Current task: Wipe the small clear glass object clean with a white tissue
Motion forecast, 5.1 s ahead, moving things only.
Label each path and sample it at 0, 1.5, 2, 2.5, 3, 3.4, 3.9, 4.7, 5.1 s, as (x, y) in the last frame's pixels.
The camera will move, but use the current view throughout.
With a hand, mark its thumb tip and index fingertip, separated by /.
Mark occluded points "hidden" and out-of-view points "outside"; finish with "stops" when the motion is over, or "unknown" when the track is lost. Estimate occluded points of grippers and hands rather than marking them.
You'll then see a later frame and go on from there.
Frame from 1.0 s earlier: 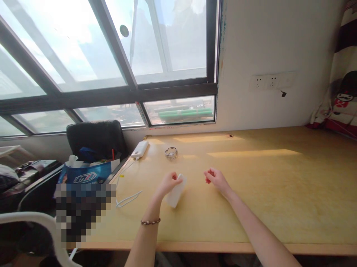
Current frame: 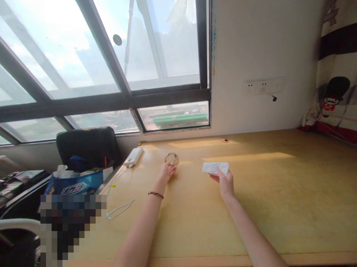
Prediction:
white tissue: (215, 168) (210, 180) (207, 172) (210, 180) (207, 175) (211, 180) (210, 179) (209, 182) (206, 186)
right hand: (218, 168)/(217, 165) (211, 174)/(210, 171) (209, 176)/(213, 172) (212, 174)/(216, 169) (210, 176)/(214, 173) (211, 175)/(216, 171) (210, 176)/(215, 171) (211, 175)/(214, 168) (208, 181)/(210, 174)

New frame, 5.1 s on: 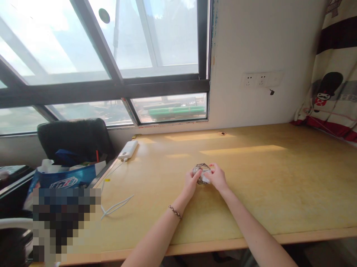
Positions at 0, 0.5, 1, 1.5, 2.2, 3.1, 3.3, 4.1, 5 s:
left hand: (201, 171)/(205, 170) (210, 177)/(205, 166) (205, 172)/(205, 167) (201, 169)/(205, 169) (205, 173)/(203, 161) (202, 170)/(205, 167) (200, 168)/(205, 169) (207, 178)/(202, 159) (200, 169)/(206, 167)
right hand: (207, 172)/(209, 166) (211, 167)/(213, 164) (211, 165)/(213, 159) (209, 169)/(210, 163) (210, 168)/(212, 160) (207, 169)/(213, 161) (208, 169)/(211, 162) (206, 170)/(206, 168) (207, 169)/(211, 163)

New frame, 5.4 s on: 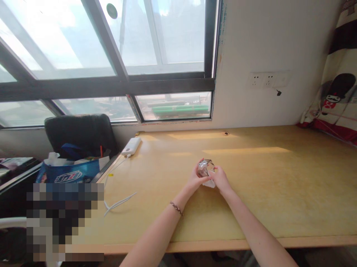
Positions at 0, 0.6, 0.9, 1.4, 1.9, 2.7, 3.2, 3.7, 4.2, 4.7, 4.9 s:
white tissue: (210, 181) (208, 180) (208, 178) (209, 182) (210, 178) (212, 175) (213, 169) (214, 163) (217, 162) (215, 169) (215, 167)
left hand: (211, 178)/(205, 158) (205, 171)/(208, 168) (206, 171)/(209, 167) (210, 173)/(210, 168) (208, 172)/(206, 179) (209, 173)/(210, 173) (216, 181)/(212, 163) (215, 179)/(213, 169) (216, 181)/(211, 169) stops
right hand: (209, 171)/(212, 168) (209, 170)/(213, 161) (211, 168)/(214, 163) (209, 170)/(214, 165) (210, 170)/(214, 160) (210, 167)/(213, 165) unknown

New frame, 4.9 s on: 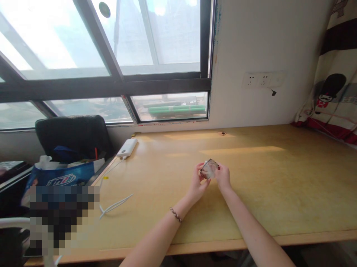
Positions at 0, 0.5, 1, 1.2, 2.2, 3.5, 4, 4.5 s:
small clear glass ashtray: (209, 169) (205, 175) (197, 167) (195, 167) (197, 173) (203, 171) (197, 171) (198, 172)
white tissue: (212, 168) (207, 165) (209, 165) (193, 165) (200, 162) (209, 173) (215, 166) (203, 172)
left hand: (211, 180)/(205, 169) (200, 169)/(207, 174) (189, 163)/(193, 162) (187, 164)/(193, 164) (197, 167)/(201, 166) (198, 166)/(208, 169) (190, 164)/(201, 165) (193, 166)/(201, 167)
right hand: (211, 164)/(209, 164) (211, 168)/(205, 162) (211, 165)/(206, 160) (198, 176)/(191, 169) (199, 174)/(192, 166) (208, 168)/(207, 170) (219, 165)/(220, 160) (204, 171)/(201, 168)

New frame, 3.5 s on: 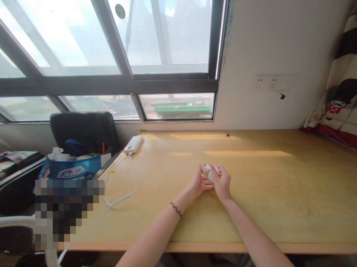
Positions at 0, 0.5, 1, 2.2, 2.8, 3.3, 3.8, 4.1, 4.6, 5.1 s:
small clear glass ashtray: (207, 171) (201, 171) (202, 172) (198, 171) stops
white tissue: (213, 174) (219, 167) (207, 172) (202, 171) (200, 172) (199, 170) (199, 169) (200, 170) (201, 163) (200, 170)
left hand: (202, 166)/(212, 170) (195, 164)/(205, 166) (197, 165)/(206, 168) (193, 165)/(201, 165) (194, 165)/(204, 168) (194, 166)/(203, 168) (194, 166)/(203, 167) (193, 166)/(201, 167) (192, 165)/(199, 162) (193, 166)/(201, 165)
right hand: (212, 168)/(211, 170) (224, 166)/(225, 162) (208, 171)/(205, 168) (203, 175)/(197, 176) (206, 172)/(200, 179) (202, 176)/(195, 177) (200, 178)/(194, 174) (202, 175)/(197, 175) (215, 166)/(203, 162) (204, 174)/(198, 176)

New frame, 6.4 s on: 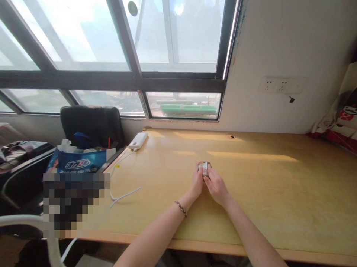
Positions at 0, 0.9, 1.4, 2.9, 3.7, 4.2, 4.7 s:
small clear glass ashtray: (204, 171) (202, 171) (204, 173) (211, 173) (214, 172) (207, 163) (206, 163)
white tissue: (205, 169) (203, 171) (205, 175) (213, 178) (220, 165) (213, 165) (216, 164)
left hand: (203, 168)/(205, 164) (194, 164)/(204, 166) (197, 165)/(205, 168) (216, 188)/(211, 166) (216, 178)/(214, 172) (208, 169)/(208, 167) (204, 166)/(207, 165)
right hand: (205, 177)/(201, 170) (208, 176)/(202, 173) (207, 176)/(205, 183) (211, 172)/(207, 176) (222, 168)/(218, 162) (216, 169)/(211, 164) (221, 167)/(216, 162)

